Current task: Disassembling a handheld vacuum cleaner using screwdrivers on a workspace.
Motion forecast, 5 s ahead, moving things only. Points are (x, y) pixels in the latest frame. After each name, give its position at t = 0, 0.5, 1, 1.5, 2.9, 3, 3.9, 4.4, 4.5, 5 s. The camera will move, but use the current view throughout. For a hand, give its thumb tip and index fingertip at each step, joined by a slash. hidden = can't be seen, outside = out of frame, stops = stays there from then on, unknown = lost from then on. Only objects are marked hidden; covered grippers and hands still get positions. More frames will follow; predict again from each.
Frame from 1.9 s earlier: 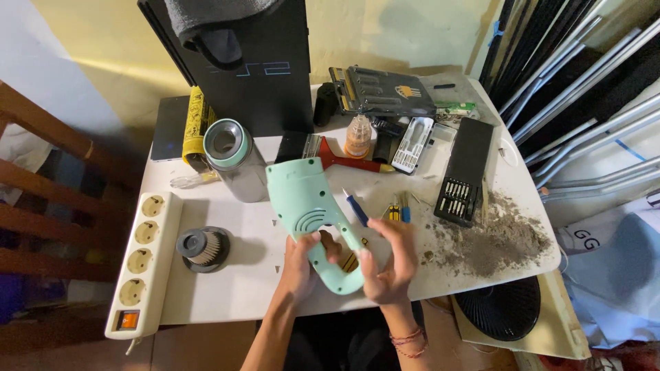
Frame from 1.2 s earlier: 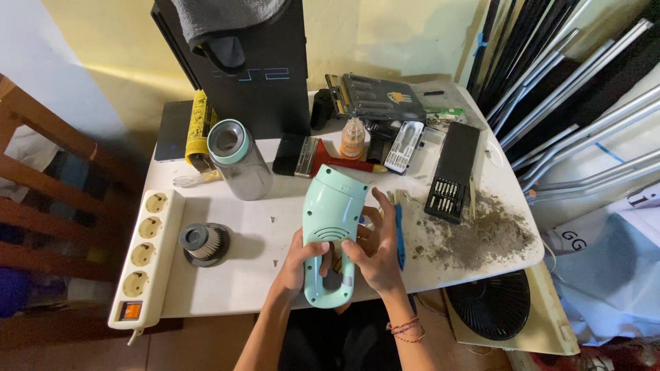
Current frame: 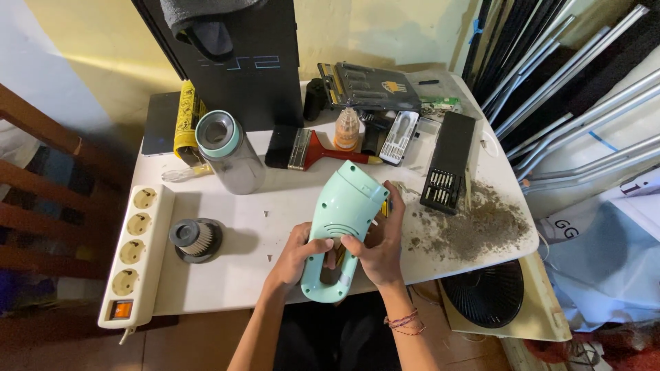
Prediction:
mint green handheld vacuum body: (340, 229) (359, 213) (362, 210) (362, 209) (361, 205) (357, 205) (312, 196) (315, 194) stops
long yellow-handled screwdriver: (339, 256) (339, 256) (339, 256) (339, 256) (339, 256) (339, 256) (347, 236) (365, 262) (355, 242) (375, 251)
left hand: (328, 244)/(335, 244) (317, 240)/(336, 224) (306, 245)/(327, 201) (306, 242)/(327, 201) (324, 221)/(312, 204) (334, 223)/(314, 199) (304, 214)/(296, 210) stops
right hand: (347, 236)/(387, 184) (367, 222)/(410, 188) (368, 221)/(412, 195) (368, 219)/(411, 194) (365, 220)/(420, 193) (360, 223)/(410, 191) (345, 239)/(357, 217) (358, 255)/(363, 243) (345, 243)/(350, 231) (368, 245)/(373, 231)

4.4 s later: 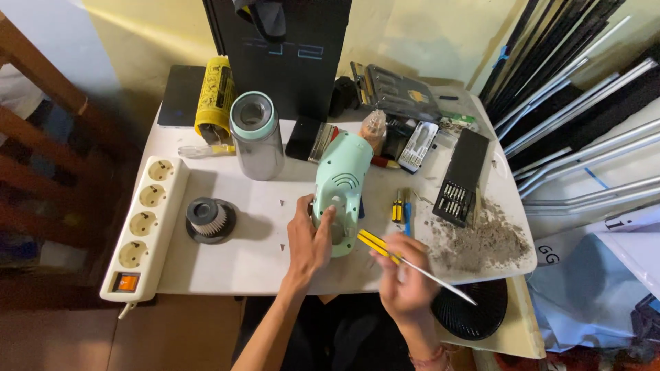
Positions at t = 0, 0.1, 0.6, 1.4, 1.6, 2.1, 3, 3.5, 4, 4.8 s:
mint green handheld vacuum body: (339, 189) (339, 191) (342, 192) (341, 190) (343, 191) (342, 192) (340, 193) (341, 192) (344, 195) (353, 259)
long yellow-handled screwdriver: (402, 260) (387, 240) (419, 252) (395, 238) (395, 248) (411, 238) (392, 235) (387, 206) (376, 203) (372, 188)
left hand: (330, 208)/(316, 197) (330, 208)/(318, 199) (331, 209)/(320, 199) (330, 206)/(319, 196) (331, 208)/(321, 197) (331, 209)/(320, 198) (330, 209)/(318, 198) (332, 212)/(317, 196) (330, 231)/(318, 195) (315, 276)/(334, 239)
right hand: (385, 253)/(392, 242) (369, 241)/(374, 230) (400, 244)/(405, 231) (378, 237)/(377, 226) (377, 242)/(377, 227) (394, 237)/(390, 227) (381, 237)/(378, 227) (381, 217)/(393, 202) (385, 211)/(398, 198) (387, 273)/(413, 227)

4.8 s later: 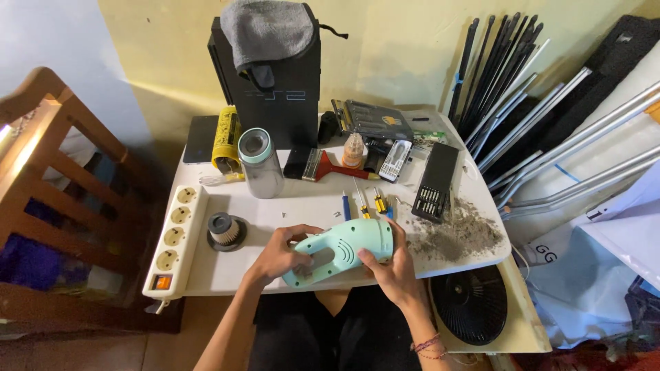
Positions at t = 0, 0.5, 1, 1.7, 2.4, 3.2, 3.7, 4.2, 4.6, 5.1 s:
mint green handheld vacuum body: (340, 251) (324, 258) (338, 237) (334, 231) stops
short blue-handled screwdriver: (345, 206) (345, 206) (345, 206) (345, 206) (345, 206) (345, 206) (345, 206) (338, 187) (331, 183) (322, 160)
left hand: (306, 263)/(321, 234) (296, 264)/(301, 238) (308, 245)/(307, 224) (296, 235)/(294, 226) (288, 229)/(286, 222) (285, 229)/(283, 221) (282, 226)/(281, 220) stops
right hand: (361, 252)/(384, 218) (348, 261)/(368, 226) (357, 231)/(379, 205) (372, 224)/(377, 203) (390, 217)/(394, 202) (387, 222)/(389, 214) (360, 171)/(362, 167) (339, 192)/(337, 193) (329, 191)/(328, 183) (325, 177)/(323, 163)

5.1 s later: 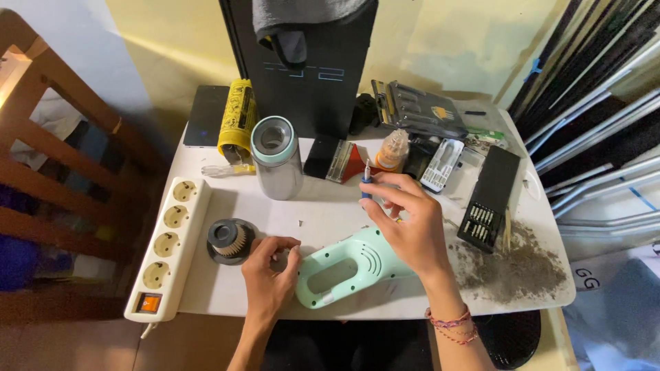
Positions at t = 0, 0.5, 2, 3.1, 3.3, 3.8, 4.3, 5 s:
short blue-handled screwdriver: (366, 184) (392, 219) (402, 248) (394, 251) (392, 250) (394, 250) (391, 252) (408, 254)
right hand: (365, 204)/(364, 185) (402, 221)/(415, 205) (419, 238)/(418, 196) (406, 243)/(415, 204) (402, 245)/(412, 205) (399, 247)/(412, 206) (398, 247)/(408, 210) (415, 237)/(409, 223)

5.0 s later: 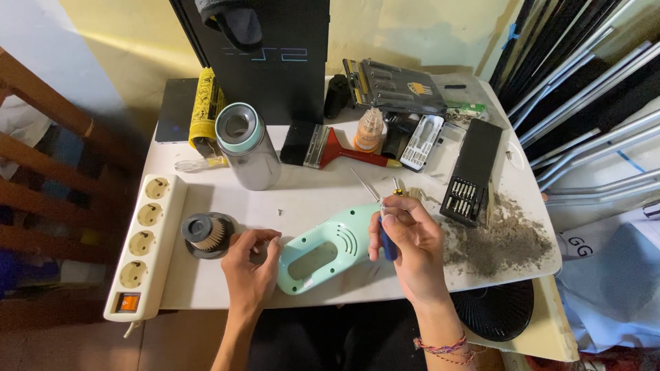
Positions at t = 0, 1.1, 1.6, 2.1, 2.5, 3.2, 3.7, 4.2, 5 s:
mint green handheld vacuum body: (334, 244) (334, 244) (334, 244) (343, 233) (338, 229) stops
short blue-handled screwdriver: (388, 237) (403, 240) (397, 235) (407, 233) (401, 248) (387, 252) (386, 252) (390, 241) (389, 243)
left hand: (276, 241)/(276, 236) (276, 241)/(277, 235) (321, 253)/(311, 224) (357, 266)/(333, 201) (353, 249)/(329, 193) stops
right hand: (388, 219)/(383, 205) (407, 224)/(392, 215) (397, 221)/(387, 211) (406, 235)/(399, 223) (386, 247)/(385, 233) (374, 246)/(377, 232) (373, 240)/(376, 228) (374, 239)/(378, 230) (377, 237)/(378, 231)

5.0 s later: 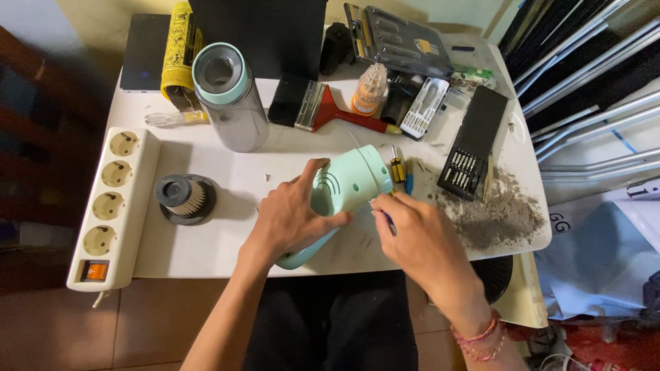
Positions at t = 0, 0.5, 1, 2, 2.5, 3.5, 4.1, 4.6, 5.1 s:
short blue-handled screwdriver: (388, 220) (364, 199) (383, 219) (394, 227) (381, 221) (371, 224) (372, 229) stops
left hand: (348, 219)/(323, 162) (348, 226)/(325, 162) (348, 227)/(323, 163) (347, 221)/(318, 164) (351, 228)/(323, 162) (344, 220)/(344, 208) (342, 222)/(343, 210) (344, 221)/(346, 211) (346, 226)/(349, 216)
right hand: (376, 212)/(376, 206) (382, 208)/(384, 210) (379, 217)/(384, 213) (375, 216)/(381, 211) (361, 215)/(360, 210) (360, 226)/(361, 211) (360, 229)/(360, 215) (360, 229)/(360, 218) (351, 232)/(350, 227)

